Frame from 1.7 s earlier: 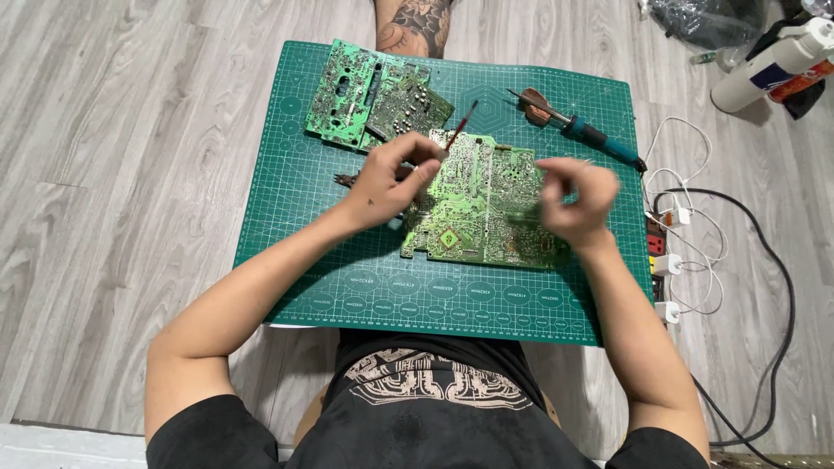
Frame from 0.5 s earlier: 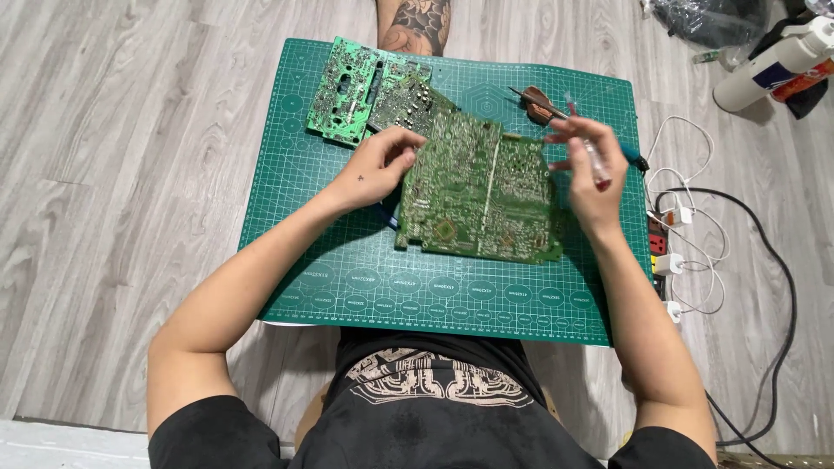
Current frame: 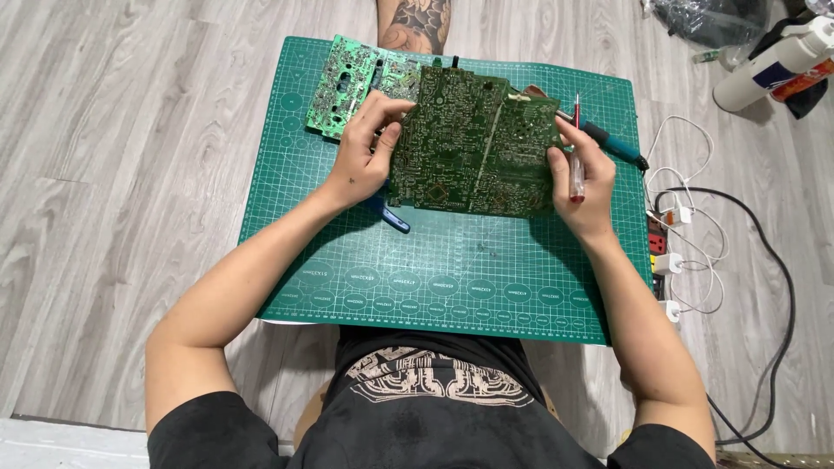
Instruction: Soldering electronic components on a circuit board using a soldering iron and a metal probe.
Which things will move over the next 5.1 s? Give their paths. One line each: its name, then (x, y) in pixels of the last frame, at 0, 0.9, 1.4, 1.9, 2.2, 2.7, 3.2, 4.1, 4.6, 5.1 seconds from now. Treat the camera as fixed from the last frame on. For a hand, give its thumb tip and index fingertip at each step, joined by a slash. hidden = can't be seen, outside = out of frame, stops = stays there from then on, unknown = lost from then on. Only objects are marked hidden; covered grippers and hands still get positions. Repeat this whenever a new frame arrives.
red probe screwdriver with clear handle: (576, 152) (609, 153) (550, 167) (548, 169) (542, 171) (546, 173) (543, 169) (550, 168) (570, 164) (561, 163)
right hand: (552, 147)/(556, 120) (616, 149)/(609, 121) (534, 169)/(553, 163) (535, 173)/(549, 168) (532, 174)/(546, 171) (531, 171)/(546, 170) (534, 176)/(554, 170) (532, 170)/(555, 165) (559, 167)/(573, 161) (554, 168)/(568, 161)

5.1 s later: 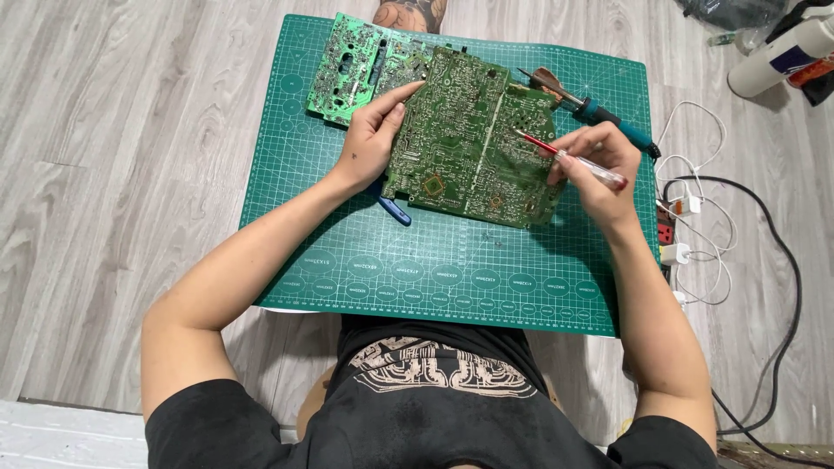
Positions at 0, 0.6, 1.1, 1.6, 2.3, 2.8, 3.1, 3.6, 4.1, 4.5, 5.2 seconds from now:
red probe screwdriver with clear handle: (571, 158) (572, 170) (576, 157) (511, 174) (519, 171) (515, 172) (514, 169) (512, 173) (513, 171) (513, 177) (519, 171)
right hand: (563, 162)/(578, 155) (559, 170)/(569, 165) (561, 158)/(577, 155) (506, 181)/(504, 183) (511, 173)/(505, 177) (509, 173)/(503, 178) (508, 173)/(500, 176) (507, 174)/(500, 178) (507, 174)/(502, 179) (505, 182)/(502, 186) (517, 173)/(507, 179)

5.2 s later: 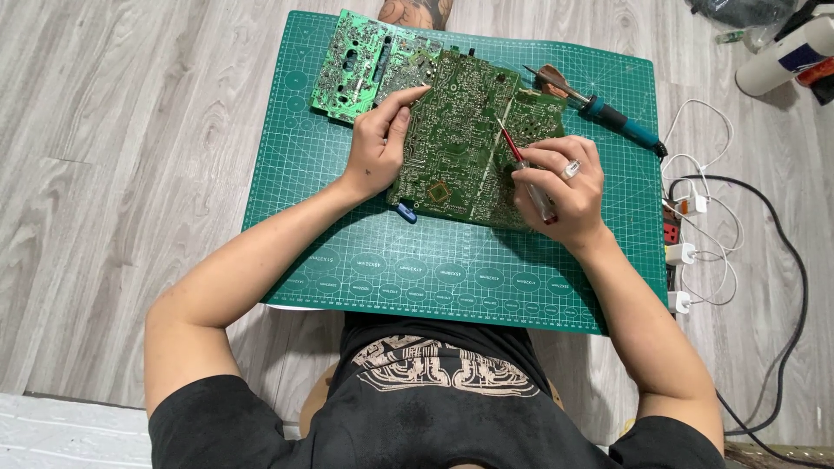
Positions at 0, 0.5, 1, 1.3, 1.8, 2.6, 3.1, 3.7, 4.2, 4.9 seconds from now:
red probe screwdriver with clear handle: (524, 168) (520, 182) (517, 184) (519, 190) (514, 198) (492, 201) (490, 201) (497, 176) stops
right hand: (522, 170)/(512, 176) (514, 186)/(510, 189) (512, 185)/(510, 192) (511, 189)/(513, 197) (510, 194)/(509, 204) (487, 199)/(486, 206) (490, 198)/(479, 206) (492, 188)/(488, 182) stops

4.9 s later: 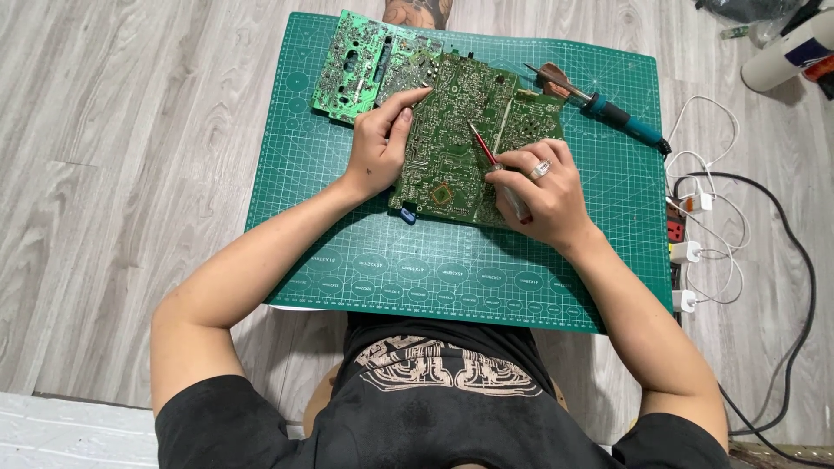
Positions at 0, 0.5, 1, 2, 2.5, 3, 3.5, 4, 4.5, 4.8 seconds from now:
large green circuit board: (478, 146) (481, 150) (476, 157) (491, 176) stops
red probe screwdriver with clear handle: (499, 171) (507, 172) (529, 170) (513, 155) (493, 136) (500, 135) (442, 78) (460, 101) stops
left hand: (411, 114)/(429, 88) (409, 110)/(439, 93) (409, 117)/(438, 102) (419, 138)/(444, 119) (473, 183)/(474, 165) (461, 171)/(471, 164) (425, 121)/(440, 107) (433, 130)/(442, 120) stops
right hand: (499, 183)/(491, 177) (506, 173)/(497, 177) (523, 173)/(514, 171) (505, 181)/(498, 156) (501, 190)/(485, 135) (497, 192)/(475, 152) (575, 153)/(566, 100) (560, 150)/(557, 128) stops

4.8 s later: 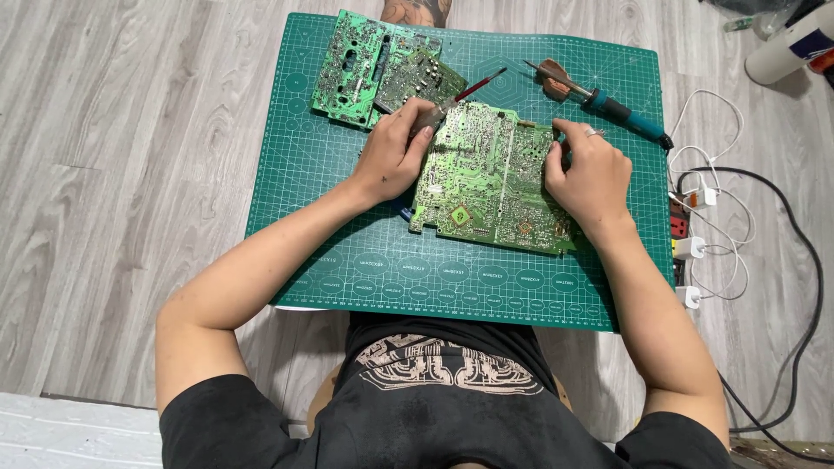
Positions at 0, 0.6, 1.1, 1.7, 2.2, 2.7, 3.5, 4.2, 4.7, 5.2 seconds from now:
red probe screwdriver with clear handle: (457, 99) (441, 106) (441, 107) (429, 85) (435, 92) (437, 95) (446, 118) (451, 120) (463, 138) (462, 137)
teal-handled soldering iron: (599, 102) (597, 102) (613, 93) (576, 106) (589, 118) (591, 138) (611, 127) stops
left hand: (429, 129)/(438, 118) (422, 134)/(429, 126) (421, 135)/(426, 125) (414, 124)/(419, 114) (420, 128)/(424, 116) (417, 130)/(422, 118) (411, 140)/(420, 135) (418, 139)/(424, 137) (423, 148)/(430, 141) (423, 146)/(430, 139)
right hand: (561, 147)/(557, 124) (601, 124)/(621, 100) (621, 114)/(630, 96) (591, 117)/(594, 94) (605, 106)/(635, 108) (600, 112)/(612, 125) (619, 102)/(628, 119) (621, 111)/(633, 125) stops

